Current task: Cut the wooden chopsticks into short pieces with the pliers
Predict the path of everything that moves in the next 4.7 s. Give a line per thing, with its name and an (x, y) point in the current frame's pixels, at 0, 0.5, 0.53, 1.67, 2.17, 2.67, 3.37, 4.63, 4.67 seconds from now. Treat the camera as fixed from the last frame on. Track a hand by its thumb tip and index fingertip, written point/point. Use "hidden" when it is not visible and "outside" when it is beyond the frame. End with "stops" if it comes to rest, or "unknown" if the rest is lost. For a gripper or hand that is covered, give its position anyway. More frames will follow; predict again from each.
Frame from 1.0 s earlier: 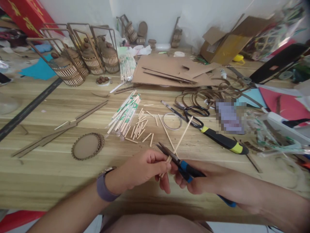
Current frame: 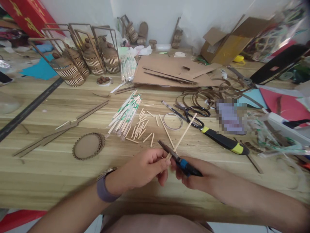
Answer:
blue and black pliers: (184, 165) (184, 164) (184, 164) (175, 140) (170, 142) (174, 140) (173, 149) (165, 150) (165, 150)
wooden chopstick: (180, 142) (180, 144) (179, 144) (178, 136) (179, 138) (180, 136) (176, 139) (163, 135) (163, 135)
short wooden chopstick pieces: (167, 159) (167, 159) (167, 159) hidden hidden hidden (160, 154) hidden hidden
left hand: (174, 160)/(174, 170) (172, 159)/(176, 172) (172, 159)/(176, 171) (160, 149)/(159, 156) (157, 150)/(153, 157) (160, 148)/(157, 158) (171, 147)/(168, 158) (168, 149)/(169, 151) (168, 149)/(169, 151)
right hand: (184, 182)/(176, 174) (187, 183)/(174, 175) (186, 182)/(174, 175) (170, 142)/(170, 139) (169, 145)/(172, 144) (170, 143)/(173, 143) (171, 153)/(160, 134) (160, 157)/(158, 135) (160, 156)/(158, 135)

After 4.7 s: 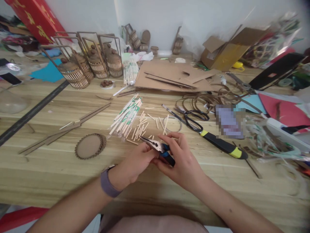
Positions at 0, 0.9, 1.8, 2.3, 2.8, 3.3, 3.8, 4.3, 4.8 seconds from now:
blue and black pliers: (164, 152) (192, 173) (182, 168) (181, 168) (182, 168) (181, 165) (180, 165) (181, 164) (189, 156)
wooden chopstick: (162, 137) (170, 142) (177, 151) (177, 151) (178, 150) (177, 148) (176, 149) (177, 148) (161, 128)
short wooden chopstick pieces: hidden (161, 154) (166, 161) (166, 161) (167, 160) (166, 157) (166, 157) (166, 156) (153, 138)
left hand: (167, 151)/(168, 153) (170, 152)/(170, 159) (175, 160)/(171, 173) (174, 161)/(170, 173) (175, 161)/(171, 174) (171, 157)/(168, 169) (172, 156)/(169, 168) (172, 155)/(170, 168) (157, 139)/(159, 148)
right hand: (159, 158)/(157, 137) (192, 187)/(183, 183) (183, 182)/(171, 174) (183, 187)/(174, 178) (184, 186)/(176, 177) (181, 182)/(173, 175) (181, 182)/(171, 173) (180, 182)/(175, 174) (179, 162)/(179, 162)

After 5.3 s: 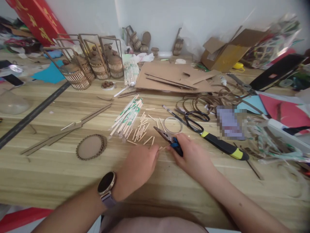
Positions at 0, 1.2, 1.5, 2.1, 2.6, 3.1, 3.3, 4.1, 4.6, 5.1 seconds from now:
blue and black pliers: (174, 143) (180, 143) (182, 147) (173, 152) (167, 151) (177, 155) (190, 166) (183, 165) stops
wooden chopstick: (167, 148) (170, 149) (169, 155) (164, 152) (161, 147) (161, 142) (163, 143) (171, 155) stops
short wooden chopstick pieces: hidden (161, 151) (159, 145) (160, 154) (157, 153) (158, 147) (158, 148) (165, 159) stops
left hand: (159, 151)/(156, 157) (161, 152)/(157, 161) (163, 143)/(163, 155) (172, 155)/(168, 163) (166, 147)/(165, 151) (167, 145)/(168, 152) (167, 145)/(168, 153) (175, 157)/(177, 167) stops
right hand: (169, 146)/(172, 145) (171, 145)/(175, 147) (172, 150)/(172, 148) (167, 156)/(160, 142) (158, 159)/(160, 138) (164, 164)/(165, 147) (182, 172)/(180, 169) (182, 176)/(174, 172) (180, 181)/(173, 172) (183, 182)/(172, 170)

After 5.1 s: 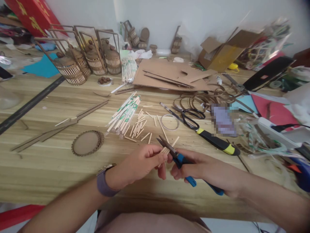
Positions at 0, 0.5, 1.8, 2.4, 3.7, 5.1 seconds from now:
blue and black pliers: (180, 160) (179, 156) (175, 150) (176, 149) (167, 140) (173, 140)
wooden chopstick: (170, 150) (170, 145) (167, 140) (168, 138) (157, 141) (154, 139)
short wooden chopstick pieces: (164, 153) (163, 150) (159, 144) (159, 143) hidden (151, 138)
left hand: (172, 153)/(171, 163) (169, 150)/(167, 162) (167, 143)/(165, 151) (166, 141)/(166, 152) (153, 142)/(153, 145) (161, 133)/(160, 141)
right hand: (179, 175)/(168, 164) (179, 169)/(176, 166) (174, 164)/(169, 159) (172, 160)/(169, 157) (166, 140)/(168, 141) (155, 151)/(160, 131)

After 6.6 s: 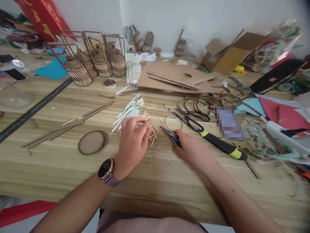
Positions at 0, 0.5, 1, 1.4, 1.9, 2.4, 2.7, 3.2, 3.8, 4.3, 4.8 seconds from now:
blue and black pliers: (175, 138) (174, 140) (205, 129) (201, 128) (183, 136) (170, 143) (173, 143) (187, 153) (208, 170) (187, 168) (182, 165)
wooden chopstick: (170, 138) (171, 139) (200, 125) (200, 122) (179, 129) (159, 125) (155, 124) (156, 124) (166, 129) (176, 141) (178, 145)
left hand: (149, 129)/(153, 121) (153, 132)/(155, 124) (156, 136)/(161, 132) (160, 141)/(163, 139) (172, 153)/(173, 155) (166, 139)/(166, 146) (166, 138)/(163, 145) (162, 137)/(162, 144) (168, 147)/(167, 153) (174, 159)/(172, 166) (177, 162)/(173, 173)
right hand: (176, 143)/(173, 137) (179, 145)/(177, 144) (193, 133)/(193, 132) (189, 131)/(190, 129) (172, 139)/(173, 139) (158, 152)/(160, 134) (159, 148)/(162, 135) unknown

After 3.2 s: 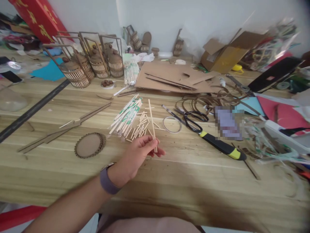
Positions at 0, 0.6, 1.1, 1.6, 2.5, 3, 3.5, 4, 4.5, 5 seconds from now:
blue and black pliers: (185, 155) (207, 172) (186, 170) (181, 167) (181, 168) (182, 168) (182, 168) (182, 167) (182, 160) (172, 160)
wooden chopstick: (153, 126) (163, 132) (173, 144) (176, 148) (178, 150) (179, 150) (179, 150) (180, 146) (167, 132) (166, 124)
left hand: (160, 139)/(160, 146) (166, 149)/(166, 155) (173, 161)/(170, 168) (176, 165)/(172, 175) (174, 167)/(170, 177) (175, 167)/(170, 177) (177, 166)/(172, 177) (177, 162)/(172, 175) (168, 148)/(166, 158) (170, 150)/(169, 158)

